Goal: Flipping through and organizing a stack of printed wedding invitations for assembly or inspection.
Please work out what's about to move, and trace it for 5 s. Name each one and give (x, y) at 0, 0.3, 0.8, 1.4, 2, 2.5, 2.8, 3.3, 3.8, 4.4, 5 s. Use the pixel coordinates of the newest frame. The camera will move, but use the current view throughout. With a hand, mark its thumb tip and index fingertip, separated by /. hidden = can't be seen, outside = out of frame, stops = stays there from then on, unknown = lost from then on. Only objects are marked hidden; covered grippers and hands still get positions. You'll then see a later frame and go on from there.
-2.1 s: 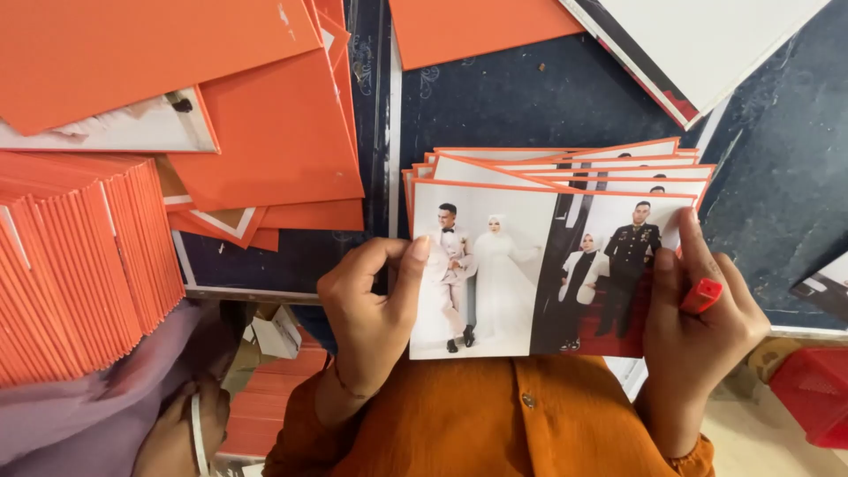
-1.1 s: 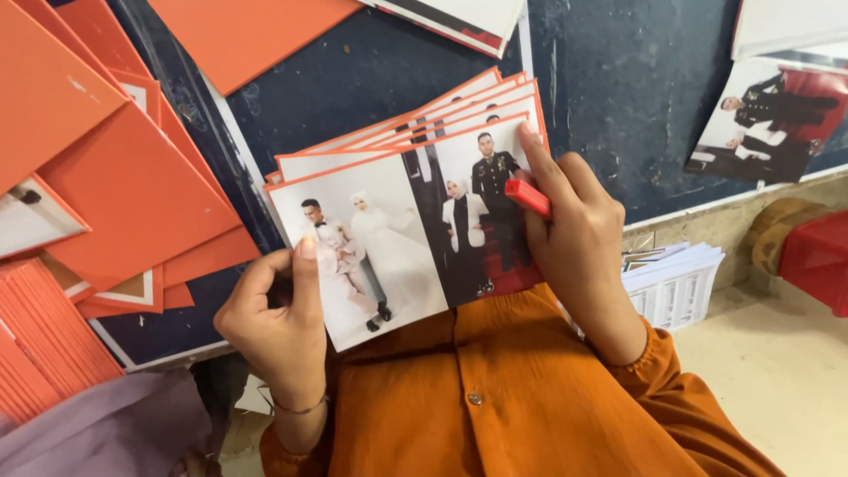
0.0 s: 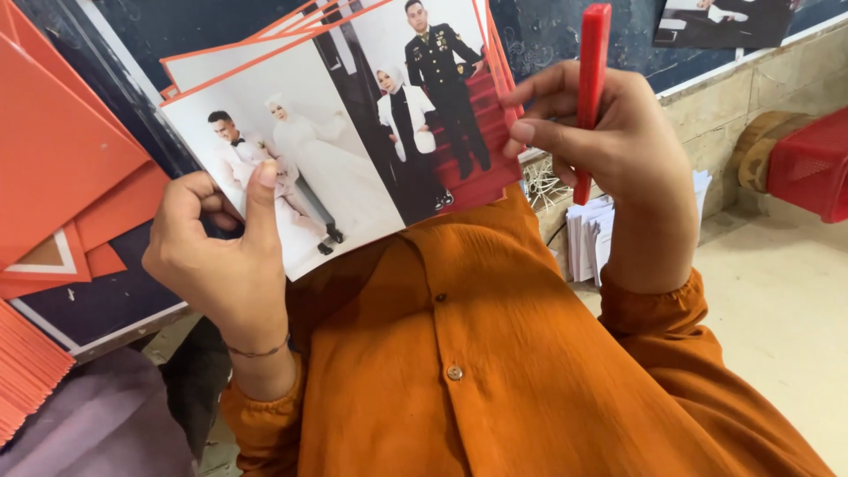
red stick-shaped tool: (591, 93) (591, 102) (558, 91) (456, 142) (447, 162) (440, 179) (441, 178) (445, 179) (511, 141) (467, 179) (359, 95)
wedding photo sheet: (347, 133) (348, 131) (348, 141) (352, 148) (378, 101) (342, 137) (343, 132) (351, 132) (346, 125) (352, 139) (340, 166)
left hand: (271, 161)/(223, 202) (267, 157)/(219, 203) (236, 172)/(213, 214) (203, 170)/(208, 203) (293, 158)/(299, 181) (192, 164)/(208, 216) (192, 156)/(204, 210) (202, 148)/(208, 211) (220, 142)/(208, 198) (285, 206)/(218, 166) (316, 282)/(220, 236)
right hand: (513, 129)/(508, 104) (514, 136)/(526, 140) (496, 144)/(505, 136) (449, 146)/(443, 92) (457, 164)/(432, 123) (443, 168)/(417, 121) (459, 156)/(421, 120) (464, 155)/(423, 124) (499, 135)/(436, 131) (460, 181)/(404, 176) (211, 84)/(120, 95)

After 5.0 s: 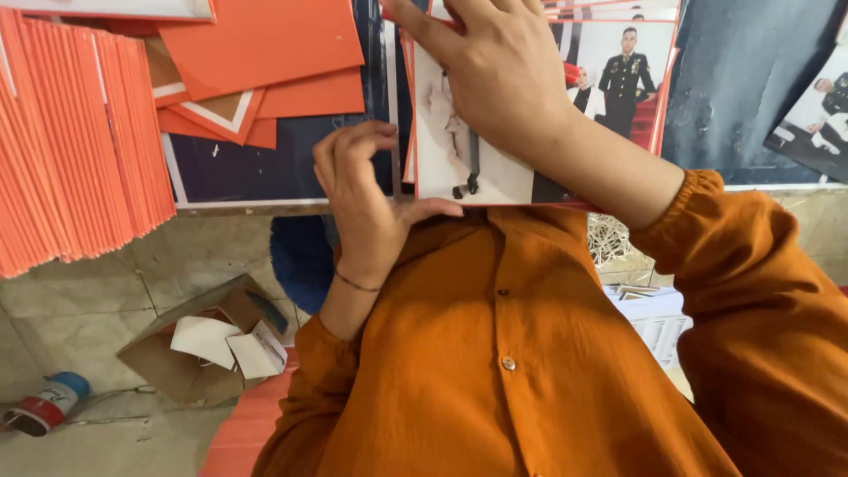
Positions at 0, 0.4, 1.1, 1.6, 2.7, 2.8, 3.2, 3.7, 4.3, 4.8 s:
red stick-shaped tool: (571, 74) (544, 237) (639, 165) (449, 84) (667, 149) outside (588, 126) (729, 64) outside outside
wedding photo sheet: (563, 113) (547, 115) hidden hidden hidden hidden (541, 93) (532, 108) (532, 108) hidden
orange trifold invitation card: (556, 113) (556, 113) (514, 108) (534, 84) (527, 96) (537, 87) (540, 93) (532, 108) (532, 108) hidden
orange trifold invitation card: hidden hidden hidden hidden hidden hidden hidden outside outside (684, 52)
left hand: (462, 213)/(390, 146) (413, 194)/(370, 115) (428, 183)/(407, 161) (439, 175)/(383, 149) (438, 175)/(392, 145) (445, 171)/(408, 136) (539, 223)/(505, 118) outside outside outside
right hand: (454, 22)/outside (468, 267)/(420, 274) (662, 172)/(710, 118) (483, 128)/(477, 68) (674, 183)/(687, 155) outside (602, 150)/(599, 135) outside outside outside

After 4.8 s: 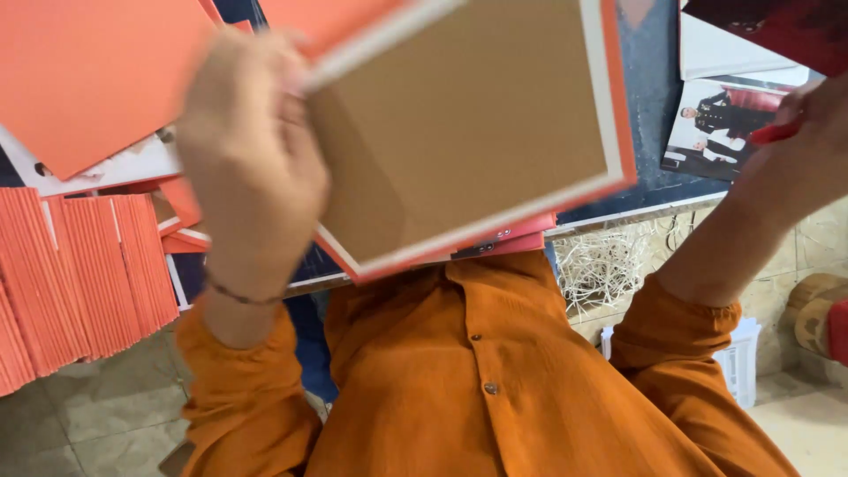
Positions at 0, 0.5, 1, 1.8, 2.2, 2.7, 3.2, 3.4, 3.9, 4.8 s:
red stick-shaped tool: (775, 133) (769, 202) (450, 279) (468, 237) (451, 273) (718, 166) (817, 192) (799, 208) (762, 242) hidden
wedding photo sheet: (775, 29) (642, 33) (481, 103) (502, 129) (520, 157) (437, 192) (100, 142) (37, 132) (92, 142) (708, 120)
orange trifold invitation card: (457, 133) (455, 161) (455, 153) stops
thin white tape backing strips: hidden hidden hidden hidden hidden (546, 136) (606, 120) (689, 145) hidden hidden
left hand: (280, 81)/(297, 68) (458, 175)/(453, 105) (445, 183)/(413, 223) (453, 238)/(477, 234) (475, 255)/(477, 223) (370, 207)/(382, 181) outside outside (141, 176)/(42, 175) (480, 187)/(474, 127)
right hand: (834, 83)/(791, 125) (714, 162)/(716, 134) (463, 217)/(477, 221) (435, 246)/(453, 225) (424, 266)/(441, 254) (613, 155)/(628, 171) (805, 153)/(789, 179) (807, 181)/(794, 209) (727, 262)/(722, 237) (795, 119)/(777, 136)

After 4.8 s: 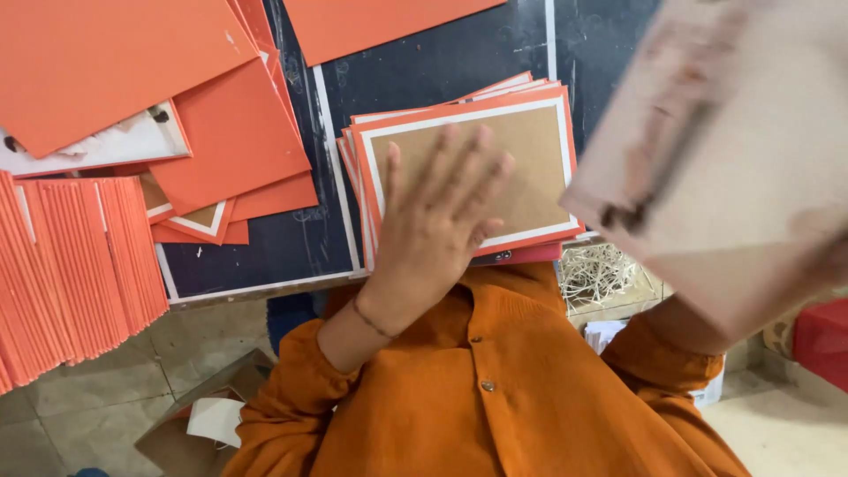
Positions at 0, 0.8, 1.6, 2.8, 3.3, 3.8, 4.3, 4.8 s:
red stick-shaped tool: hidden (721, 243) (578, 203) (580, 193) (593, 189) (565, 187) (562, 191) (567, 195)
wedding photo sheet: (729, 159) (490, 215) (459, 195) (468, 188) (478, 191) (520, 186) (475, 185) (472, 185)
left hand: (497, 216)/(497, 155) (364, 219)/(357, 225) (352, 199)/(346, 227) (373, 187)/(360, 209) (381, 175)/(369, 202) (519, 217)/(478, 219) (377, 156)/(363, 183) (369, 152)/(361, 178)
right hand: (818, 170)/(797, 185) (632, 208)/(663, 185) (562, 181)/(575, 149) (564, 175)/(572, 146) (569, 171)/(576, 150) (564, 179)/(566, 144) (583, 189)/(567, 144) (581, 184)/(568, 148)

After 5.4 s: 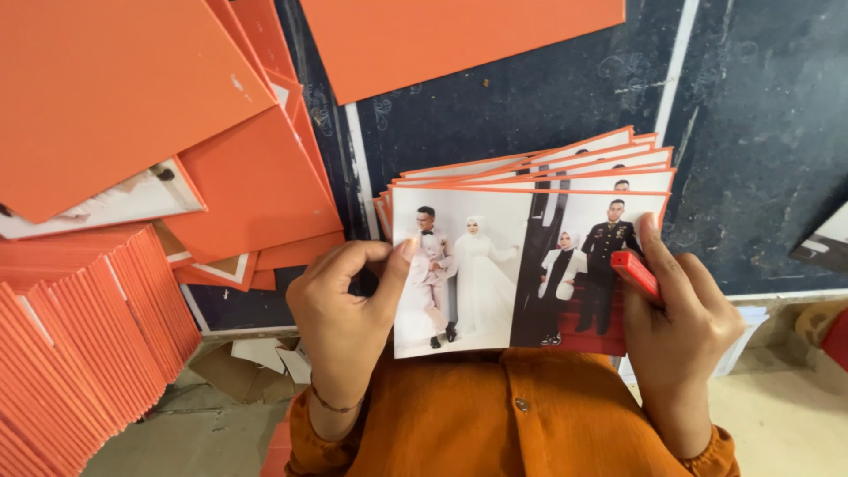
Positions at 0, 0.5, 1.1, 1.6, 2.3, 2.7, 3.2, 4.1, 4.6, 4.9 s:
red stick-shaped tool: (637, 274) (624, 275) (760, 281) (712, 275) (674, 263) (663, 288) (688, 254) (695, 282) (675, 284) (652, 290)
wedding photo sheet: (523, 272) (523, 268) (525, 268) (518, 257) (516, 254) (525, 261) (533, 276) (533, 265) (532, 251) (524, 249)
left hand: (410, 242)/(394, 265) (418, 247)/(398, 265) (412, 246)/(394, 278) (404, 239)/(385, 272) (403, 240)/(386, 276) (414, 247)/(390, 276) (420, 259)/(392, 273) (424, 247)/(397, 276) (419, 245)/(394, 267) (412, 249)/(387, 269)
right hand: (651, 257)/(650, 222) (638, 253)/(654, 221) (691, 292)/(676, 239) (637, 307)/(645, 308) (625, 298)/(644, 313) (634, 309)/(662, 331) (650, 265)/(691, 307) (675, 274)/(678, 283) (648, 251)/(712, 208) (647, 247)/(672, 208)

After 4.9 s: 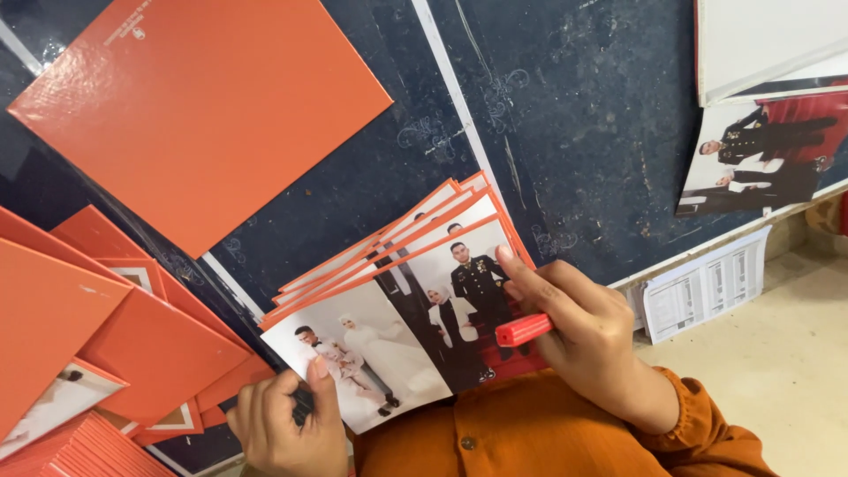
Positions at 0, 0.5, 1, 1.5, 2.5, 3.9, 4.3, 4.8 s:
red stick-shaped tool: (525, 330) (517, 317) (492, 287) (610, 306) (568, 280) (494, 354) (491, 313) (444, 213)
wedding photo sheet: (408, 327) (407, 326) (410, 328) (416, 338) (409, 336) (402, 361) (415, 354) (404, 345)
left hand: (315, 360)/(303, 384) (314, 358)/(303, 383) (314, 360)/(305, 387) (308, 362)/(306, 391) (307, 366)/(303, 392) (288, 392)/(281, 393) (285, 397)/(287, 400) (372, 392)/(362, 356)
right hand: (517, 283)/(507, 254) (545, 286)/(502, 243) (538, 286)/(496, 228) (550, 333)/(538, 296) (535, 322)/(552, 325) (498, 372)/(491, 319) (512, 305)/(475, 306) (513, 222)/(446, 203)

